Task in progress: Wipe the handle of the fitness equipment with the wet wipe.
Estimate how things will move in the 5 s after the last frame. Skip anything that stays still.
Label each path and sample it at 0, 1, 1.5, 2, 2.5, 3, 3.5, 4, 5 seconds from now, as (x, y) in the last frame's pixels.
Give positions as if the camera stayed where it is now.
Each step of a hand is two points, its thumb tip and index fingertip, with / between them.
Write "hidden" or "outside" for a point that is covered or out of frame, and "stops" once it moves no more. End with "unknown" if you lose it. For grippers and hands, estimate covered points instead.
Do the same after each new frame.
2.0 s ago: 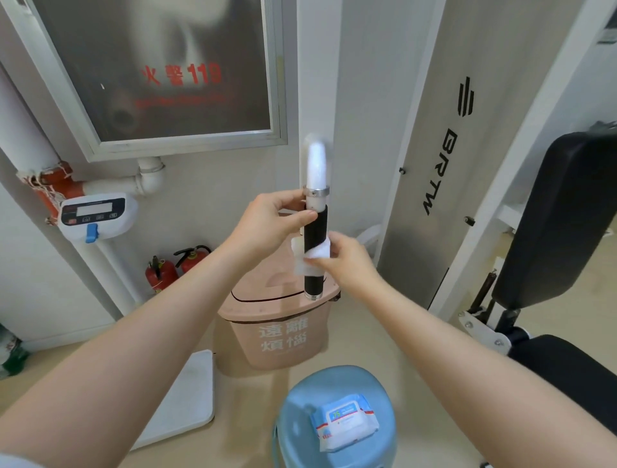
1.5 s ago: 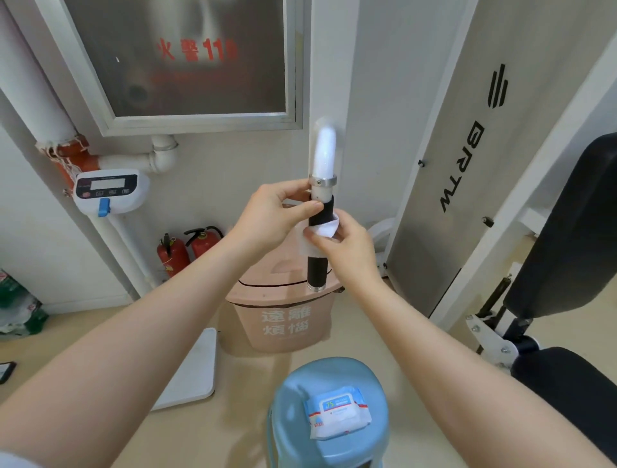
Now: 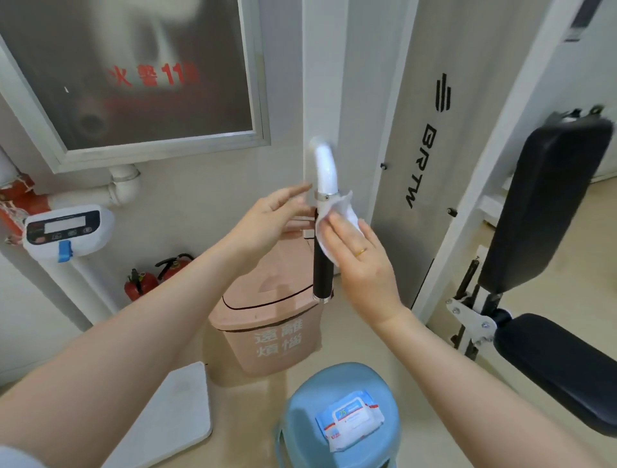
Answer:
white wet wipe: (336, 222) (350, 241) (339, 252) (348, 285) (354, 249) (335, 218) (316, 260) (346, 240) (344, 264)
left hand: (305, 196)/(318, 183) (331, 199)/(344, 178) (338, 211)/(349, 200) (344, 217)/(353, 197) (329, 227)/(329, 200) (323, 224)/(318, 194) (336, 226)/(336, 201) (339, 225)/(338, 202) (334, 230)/(343, 208)
right hand: (340, 236)/(325, 211) (358, 266)/(339, 256) (341, 275)/(343, 281) (364, 300)/(362, 305) (361, 221)/(354, 226) (335, 216)/(327, 223) (329, 236)/(311, 237) (342, 237)/(336, 241) (337, 275)/(335, 262)

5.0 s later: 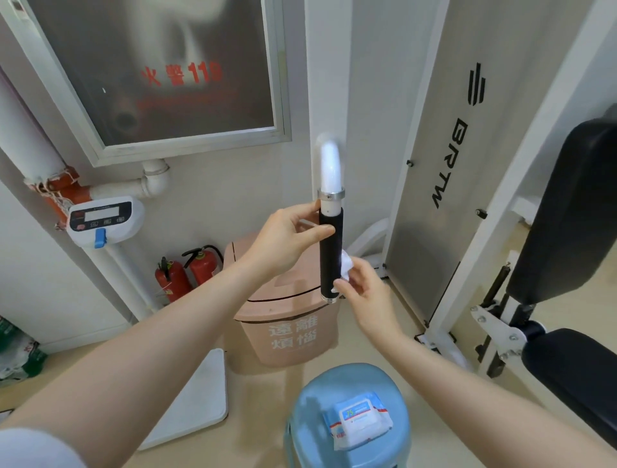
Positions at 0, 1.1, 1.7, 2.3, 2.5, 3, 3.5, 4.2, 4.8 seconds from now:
white wet wipe: (345, 264) (326, 283) (326, 220) (339, 229) (341, 282) (333, 265) (325, 246) (366, 203) (315, 165)
left hand: (332, 229)/(342, 207) (311, 228)/(321, 211) (297, 222)/(315, 216) (308, 221)/(320, 209) (330, 218)/(341, 202) (339, 225)/(330, 198) (317, 224)/(313, 204) (367, 184)/(365, 182) (333, 182)/(330, 168)
right hand: (337, 275)/(335, 262) (325, 277)/(314, 278) (328, 237)/(326, 219) (346, 257)/(346, 268) (356, 296)/(360, 305) (338, 226)/(321, 226) (328, 241)/(319, 240) (369, 198)/(363, 190) (326, 178)/(312, 178)

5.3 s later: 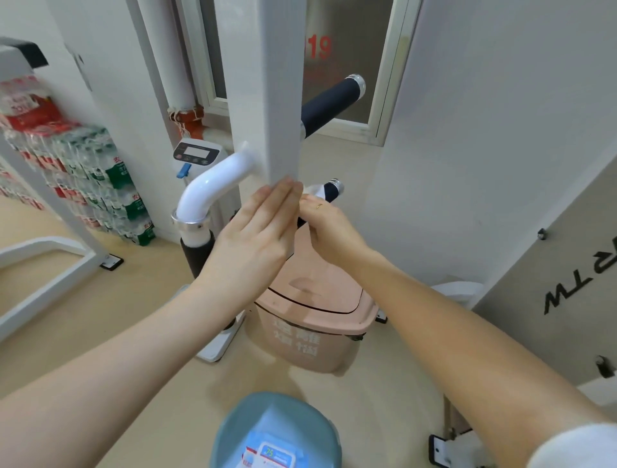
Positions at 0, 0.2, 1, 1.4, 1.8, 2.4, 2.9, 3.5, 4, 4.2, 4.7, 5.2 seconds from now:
white wet wipe: (314, 192) (321, 187) (309, 192) (305, 228) (305, 222) (317, 194) (326, 159) (318, 86) (333, 87) (314, 90) (345, 78) (339, 129)
left hand: (279, 215)/(292, 192) (281, 216)/(293, 193) (284, 215)/(293, 197) (281, 212)/(289, 196) (279, 210)/(288, 194) (276, 211)/(287, 190) (287, 194)/(295, 187) (284, 100)/(289, 80) (274, 101)/(286, 78) (273, 102)/(285, 77) (273, 101)/(286, 81) (280, 104)/(290, 81)
right hand: (323, 227)/(285, 212) (331, 218)/(299, 203) (320, 213)/(293, 205) (306, 228)/(305, 221) (304, 224)/(303, 212) (318, 200)/(310, 193) (335, 163)/(327, 154) (322, 115)/(309, 129) (357, 111)/(326, 93) (333, 124)/(298, 109) (368, 97)/(345, 74) (329, 135)/(328, 116)

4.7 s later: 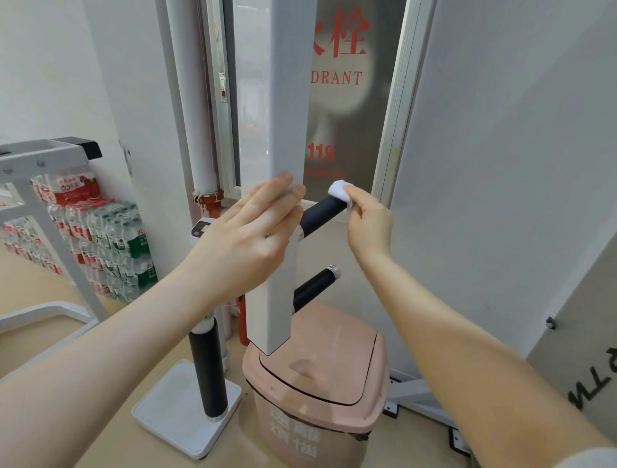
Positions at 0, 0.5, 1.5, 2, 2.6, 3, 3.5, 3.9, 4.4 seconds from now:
white wet wipe: (339, 191) (335, 228) (325, 197) (318, 197) (314, 238) (350, 201) (339, 197) (331, 194) (315, 243)
right hand: (359, 205)/(339, 188) (327, 234)/(326, 217) (343, 212)/(319, 200) (332, 223)/(308, 202) (307, 248)/(310, 232) (350, 205)/(345, 200) (305, 216)/(292, 222) (348, 203)/(330, 195) (310, 248)/(313, 234)

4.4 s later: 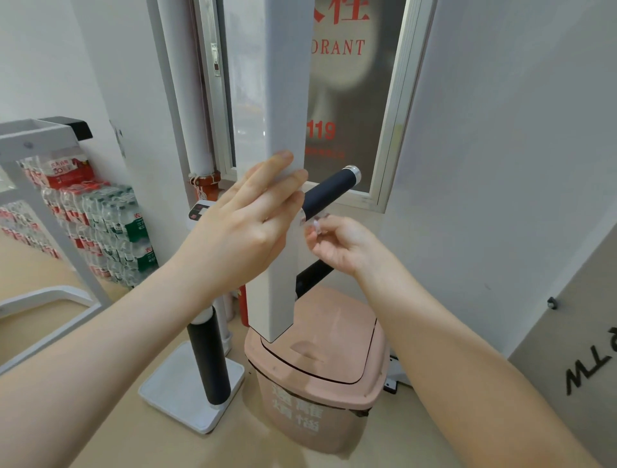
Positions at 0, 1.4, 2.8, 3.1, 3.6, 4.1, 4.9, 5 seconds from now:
white wet wipe: (316, 226) (322, 339) hidden hidden hidden hidden hidden hidden
left hand: (279, 204)/(289, 190) (234, 289)/(257, 257) unknown
right hand: (311, 231)/(314, 217) (341, 340)/(325, 328) unknown

